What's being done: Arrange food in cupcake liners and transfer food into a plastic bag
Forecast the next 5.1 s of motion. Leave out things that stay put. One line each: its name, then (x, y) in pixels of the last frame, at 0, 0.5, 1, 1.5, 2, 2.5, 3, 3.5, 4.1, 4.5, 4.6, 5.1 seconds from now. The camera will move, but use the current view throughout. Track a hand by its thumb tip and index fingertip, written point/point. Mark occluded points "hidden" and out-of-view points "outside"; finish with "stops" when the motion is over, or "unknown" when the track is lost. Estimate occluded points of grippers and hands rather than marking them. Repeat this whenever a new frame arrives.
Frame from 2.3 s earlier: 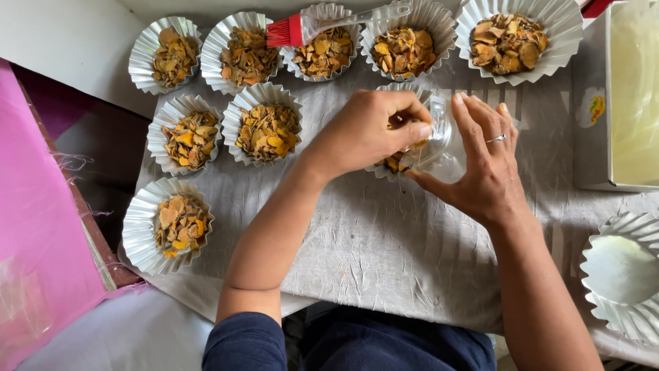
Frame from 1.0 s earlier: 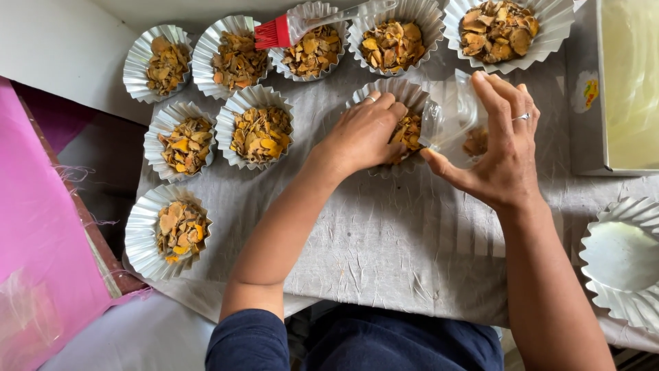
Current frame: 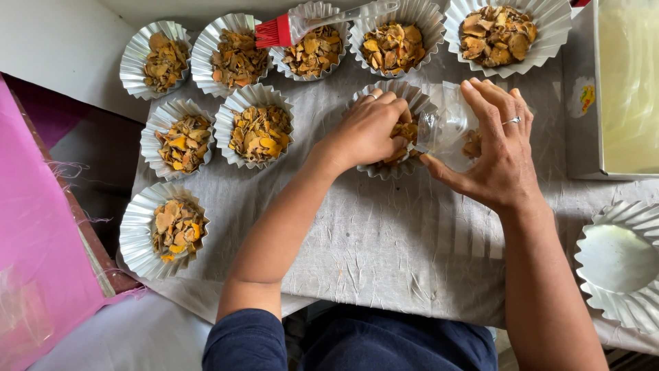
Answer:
clear plastic zip bag: (453, 126) (444, 126) (442, 128) (500, 124) (471, 125) (453, 127) (434, 129) (429, 129) (444, 125) (456, 130) (463, 129) (465, 120)
bunch of dried turmeric slices: (402, 137) (402, 137) (402, 137) (402, 137) (402, 134) (394, 121) (376, 115) (374, 110) (414, 116) (441, 125) (448, 124) (450, 124)
left hand: (398, 147)/(407, 127) (411, 124)/(410, 113) (408, 125)/(449, 91) (384, 135)/(402, 105) (367, 150)/(393, 129) (376, 136)/(396, 114) (382, 133)/(403, 107) (403, 129)/(411, 92) (414, 104)/(430, 80) (453, 155)/(457, 124) (448, 162)/(449, 139) (396, 132)/(394, 109)
right hand: (426, 158)/(465, 89) (410, 160)/(452, 91) (409, 162)/(457, 93) (455, 155)/(525, 85) (432, 160)/(501, 90) (425, 159)/(466, 91) (399, 160)/(438, 98) (396, 159)/(438, 97) (411, 158)/(478, 89) (423, 164)/(483, 96) (427, 165)/(491, 94) (430, 153)/(492, 78)

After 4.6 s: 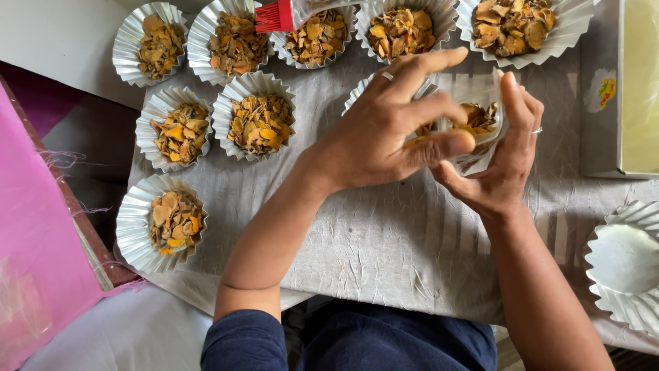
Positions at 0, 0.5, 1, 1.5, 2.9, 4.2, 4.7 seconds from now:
clear plastic zip bag: (476, 122) (477, 112) (482, 118) (456, 120) (495, 117) (486, 124) (468, 126)
bunch of dried turmeric slices: (475, 120) (480, 119) (484, 117) (461, 133) (492, 119) (483, 124) (461, 125)
left hand: (462, 157)/(461, 132) (403, 123)/(401, 98) (404, 147)/(411, 114) (400, 112)/(408, 104) (388, 105)/(418, 77) (366, 137)/(391, 130) (360, 126)/(386, 129)
right hand: (436, 158)/(507, 85) (439, 145)/(508, 67) (441, 144)/(520, 71) (421, 154)/(478, 78) (446, 149)/(553, 82) (436, 151)/(544, 80) (425, 155)/(512, 78)

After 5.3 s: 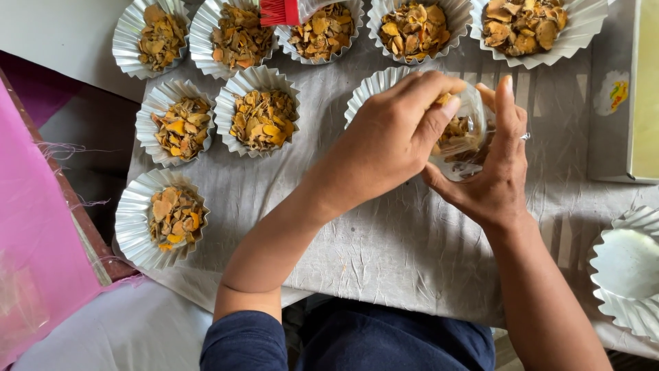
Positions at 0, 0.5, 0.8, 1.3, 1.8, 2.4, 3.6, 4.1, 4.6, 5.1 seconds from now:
clear plastic zip bag: (465, 132) (479, 131) (523, 115) (506, 118) (497, 121) (485, 124) (509, 123) (508, 123) (505, 124) (502, 125)
fluted metal cupcake liner: (394, 117) (394, 117) (394, 117) (394, 117) (394, 117) (394, 117) (394, 117) (394, 117) (413, 127) (416, 118)
bunch of dried turmeric slices: (459, 134) (476, 130) (523, 112) (505, 114) (495, 116) (481, 121) (507, 123) (507, 120) (505, 119) (501, 121)
left hand: (452, 114)/(461, 97) (459, 122)/(471, 111) (397, 129)/(413, 130) (368, 148)/(401, 125) (369, 140)/(404, 129) (372, 118)/(405, 116) (430, 111)/(454, 87) (372, 140)/(404, 141) (384, 149)/(404, 137) (374, 127)/(410, 119)
right hand: (421, 153)/(510, 88) (432, 153)/(540, 88) (467, 143)/(571, 76) (455, 142)/(552, 77) (448, 143)/(539, 79) (440, 146)/(523, 84) (459, 139)/(595, 91) (452, 143)/(581, 87) (451, 144)/(575, 84) (446, 146)/(563, 87)

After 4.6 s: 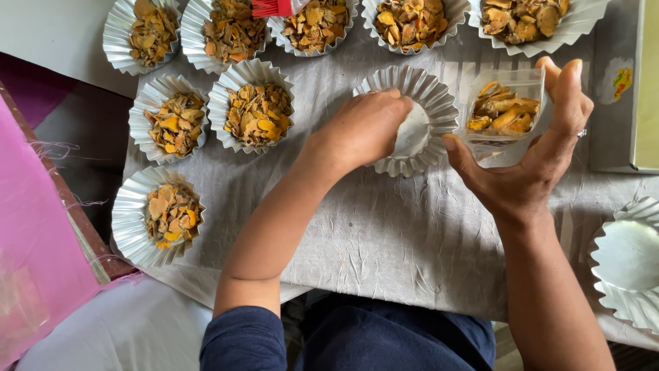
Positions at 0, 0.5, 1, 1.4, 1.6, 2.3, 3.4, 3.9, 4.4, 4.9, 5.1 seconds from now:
clear plastic zip bag: (502, 115) (499, 116) (498, 115) (507, 116) (507, 114) (472, 122) (495, 117) (477, 125) (491, 125) (489, 125) (476, 130)
fluted metal cupcake liner: (406, 121) (410, 110) stops
bunch of dried turmeric slices: (502, 110) (498, 112) (497, 112) (506, 111) (505, 110) (464, 118) (491, 112) (473, 124) (487, 119) (484, 121) (473, 132)
left hand: (381, 143)/(401, 130) (369, 120)/(407, 111) (369, 119)/(407, 112) (387, 118)/(407, 118) (392, 117)/(407, 116) (446, 106)/(459, 92) (390, 114)/(405, 104) (457, 95)/(463, 84) (370, 119)/(383, 128) (400, 94)/(406, 92) (464, 111)/(451, 113)
right hand: (447, 136)/(574, 72) (442, 139)/(562, 76) (440, 141)/(561, 77) (449, 134)/(582, 70) (448, 136)/(573, 75) (430, 139)/(521, 77) (443, 133)/(562, 72) (431, 145)/(539, 82) (435, 142)/(559, 79) (433, 145)/(554, 81) (428, 144)/(530, 92)

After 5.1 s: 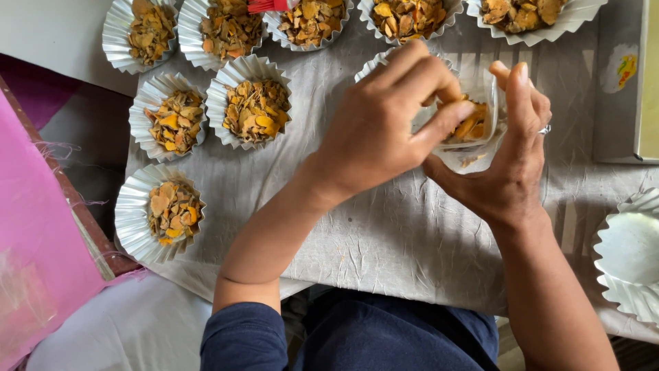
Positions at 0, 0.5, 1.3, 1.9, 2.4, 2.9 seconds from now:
clear plastic zip bag: (472, 118) (483, 114) (484, 41) (483, 53) (479, 59) (470, 61)
bunch of dried turmeric slices: (468, 121) (475, 106) (479, 63) (473, 74) (466, 83) (457, 78)
left hand: (458, 99)/(444, 101) (464, 136)/(473, 112) (421, 73)/(436, 22) (419, 77)/(438, 27) (411, 75)/(428, 27) (400, 62)/(413, 15)
right hand: (424, 134)/(524, 77) (435, 130)/(559, 78) (539, 87)/(536, 56) (530, 82)/(540, 95) (534, 92)/(533, 106) (523, 97)/(522, 108)

